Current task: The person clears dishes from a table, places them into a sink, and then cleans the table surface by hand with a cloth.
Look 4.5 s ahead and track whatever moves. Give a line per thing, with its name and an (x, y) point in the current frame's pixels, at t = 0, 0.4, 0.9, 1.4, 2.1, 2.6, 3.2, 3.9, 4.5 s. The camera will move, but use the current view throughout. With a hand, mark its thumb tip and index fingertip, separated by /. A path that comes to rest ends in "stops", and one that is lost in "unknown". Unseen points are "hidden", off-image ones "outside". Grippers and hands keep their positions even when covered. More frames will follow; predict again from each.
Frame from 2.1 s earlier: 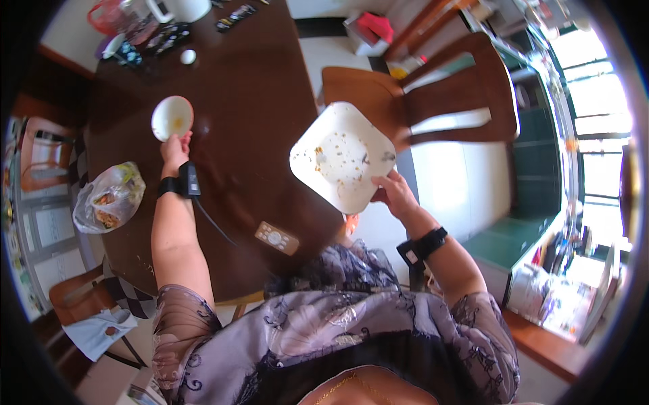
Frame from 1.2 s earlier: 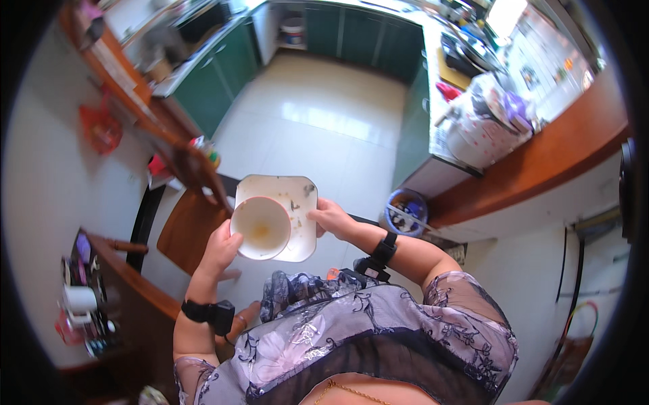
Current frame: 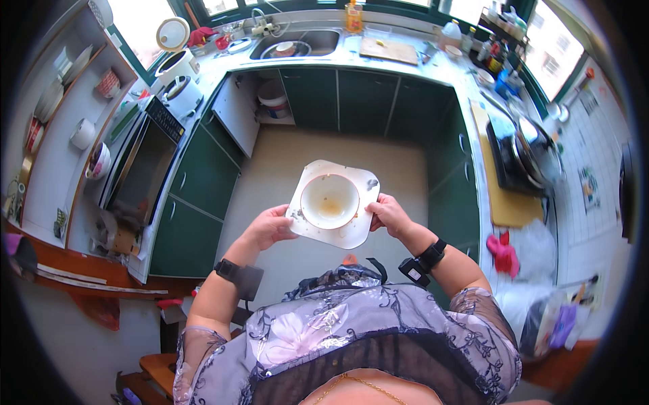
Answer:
white square plate: (334, 205) (284, 194) (274, 187) (258, 170) (265, 130) (272, 136) (250, 134) hidden hidden
small white bowl with red rim: (330, 200) (283, 190) (275, 183) (287, 161) (324, 175) hidden hidden hidden hidden
left hand: (295, 219)/(301, 209) (254, 218)/(259, 204) (253, 214)/(255, 199) (244, 191)/(245, 180) (252, 148)/(252, 129) (262, 158)/(263, 137) (249, 151)/(239, 131) (395, 191)/(414, 177) (449, 267)/(465, 266)
right hand: (365, 206)/(363, 205) (320, 188)/(317, 189) (291, 174)/(299, 176) (303, 153)/(298, 156) (334, 166)/(335, 169) (322, 166)/(323, 168) (286, 162)/(294, 161) (379, 271)/(399, 274) (408, 325)/(416, 333)

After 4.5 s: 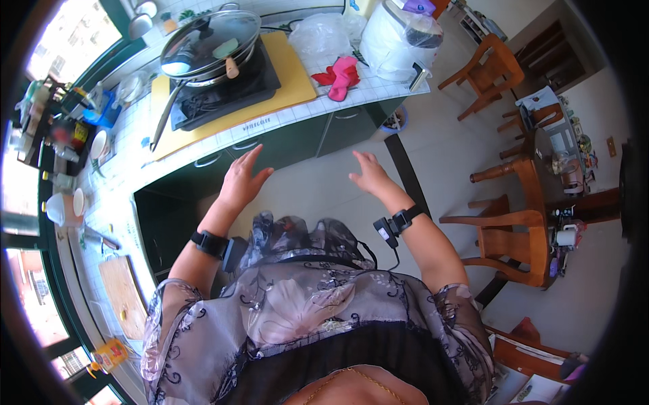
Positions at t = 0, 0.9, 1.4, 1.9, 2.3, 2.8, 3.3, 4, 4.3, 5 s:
red cloth: (324, 77) (336, 74) (430, 74) (527, 119) (537, 110) (536, 138) (532, 94) (525, 97) (509, 144) (507, 190)
pink cloth: (344, 77) (326, 114) (369, 131) (451, 139) (475, 124) (491, 122) (484, 115) (488, 109) (473, 102) (445, 132)
left hand: (269, 171)/(260, 145) (294, 154)/(284, 135) (368, 128)/(374, 120) (454, 127)/(454, 137) (473, 114)/(472, 133) (491, 105)/(487, 121) (492, 97)/(489, 119) (490, 91)/(487, 113) (474, 84)/(473, 100) (450, 121)/(443, 122)
right hand: (350, 174)/(356, 156) (322, 108)/(321, 99) (376, 106)/(373, 113) (497, 139)/(486, 130) (520, 133)/(510, 125) (539, 165)/(534, 155) (499, 121)/(486, 114) (491, 122)/(476, 119) (498, 166)/(494, 165) (480, 194)/(490, 203)

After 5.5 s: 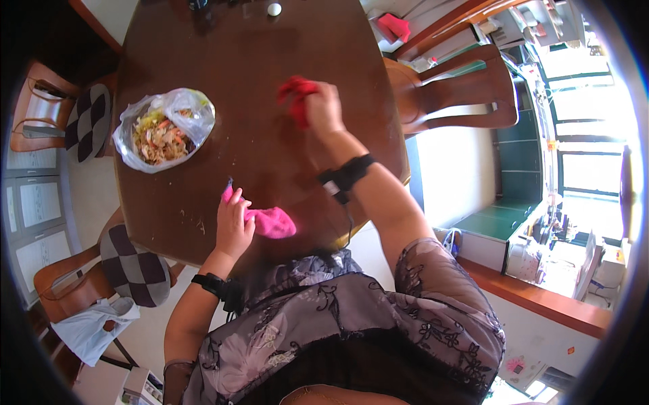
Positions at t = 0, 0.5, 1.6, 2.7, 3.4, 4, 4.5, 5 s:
red cloth: (297, 99) (325, 71) (269, 25) (304, 88) (267, 149) (267, 145) (271, 154) (278, 129)
pink cloth: (264, 220) (269, 217) (267, 217) (299, 198) (275, 209) stops
left hand: (252, 217)/(248, 205) (254, 212)/(261, 194) (255, 218)/(261, 195) (291, 205)/(295, 181) (189, 197)/(187, 180) (177, 190)/(174, 179) (136, 167)/(139, 162) (107, 165)/(110, 163)
right hand: (309, 99)/(299, 93) (321, 81)/(328, 66) (261, 31)/(264, 16) (307, 95)/(301, 80) (278, 156)/(264, 139) (287, 157)/(268, 136) (286, 163)/(271, 146) (285, 123)/(285, 107)

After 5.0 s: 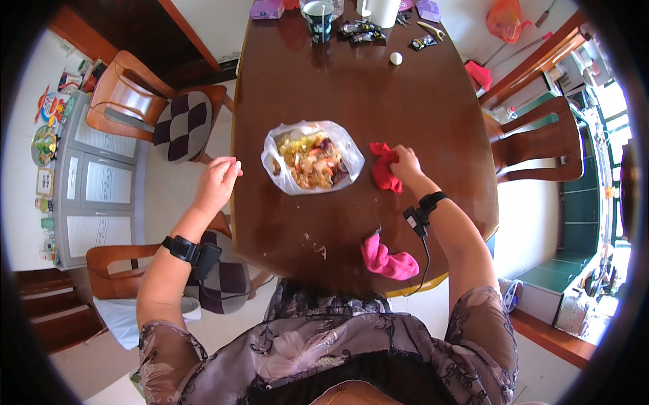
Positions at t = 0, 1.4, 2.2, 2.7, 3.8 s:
red cloth: (385, 167) (299, 64) (274, 168) (251, 189) (283, 183)
pink cloth: (386, 260) (386, 260) (386, 260) (364, 233) (398, 199)
left hand: (238, 163)/(237, 162) (289, 66)/(300, 60) (277, 183)/(277, 171) (247, 192)/(248, 178) (277, 192)/(282, 179)
right hand: (392, 163)/(393, 149) (390, 171)/(403, 130) (393, 159)/(406, 131) (351, 251)/(349, 220) (399, 212)/(402, 192)

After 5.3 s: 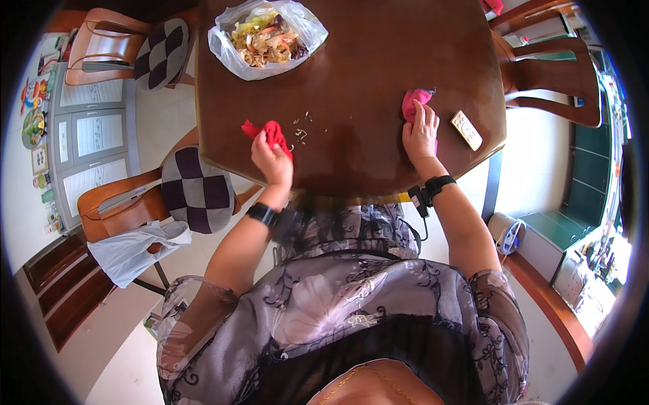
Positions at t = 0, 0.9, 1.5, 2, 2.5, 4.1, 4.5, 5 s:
red cloth: (271, 137) (342, 101) (354, 119) (380, 120) (401, 157) (323, 154) (303, 153) (327, 145)
pink cloth: (417, 109) (416, 62) (416, 62) (416, 62) (416, 62) (416, 62) (416, 62) (398, 121)
left hand: (275, 141)/(265, 127) (329, 104)/(341, 92) (341, 106)/(354, 104) (364, 120)/(375, 113) (395, 158)/(407, 155) (298, 134)/(320, 133) (273, 135)/(297, 132) (282, 133)/(300, 127)
right hand: (411, 122)/(416, 100) (373, 186)/(366, 202) (367, 177)/(356, 187) (380, 156)/(363, 173) (393, 150)/(385, 152) (334, 39)/(329, 17) (361, 69)/(364, 54) (368, 127)/(366, 122)

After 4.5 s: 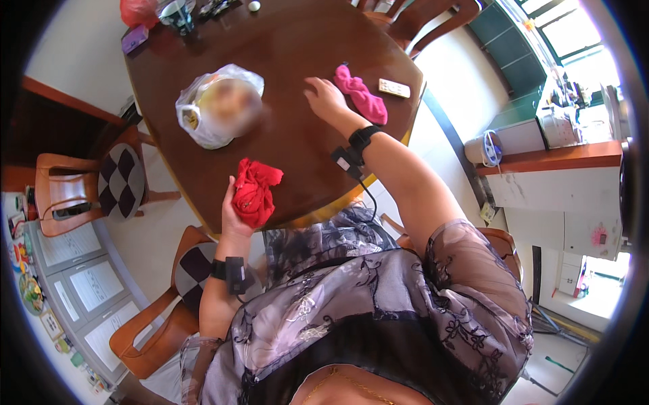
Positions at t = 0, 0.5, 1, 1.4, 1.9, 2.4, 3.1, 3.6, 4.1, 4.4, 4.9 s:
red cloth: (255, 192) (276, 179) (312, 145) (320, 165) (413, 77) (454, 76) (506, 66) (588, 138) hidden hidden hidden
pink cloth: (361, 95) (331, 144) (386, 101) (330, 65) (415, 346) stops
wooden chair: (416, 20) (416, 20) (416, 20) (416, 20) (416, 20) (416, 20) (416, 20) (416, 20) (421, 171) (404, 185) (427, 196)
left hand: (229, 176)/(252, 169) (238, 172)/(255, 163) (259, 140)/(285, 130) (270, 153)/(302, 142) (357, 71)/(376, 82) (435, 69)/(445, 80) (423, 55)/(429, 62) (424, 100)/(428, 104) (361, 296)/(370, 289) (342, 334)/(351, 325) (352, 308)/(360, 300)
right hand: (305, 92)/(307, 76) (326, 146)/(324, 141) (369, 89)/(353, 97) (304, 93)/(292, 79) (379, 81)/(366, 85) (437, 86)/(442, 75) (500, 66)/(495, 67) (497, 96)/(492, 107) (460, 177)/(441, 183) (421, 197)/(402, 204) (452, 207)/(431, 210)

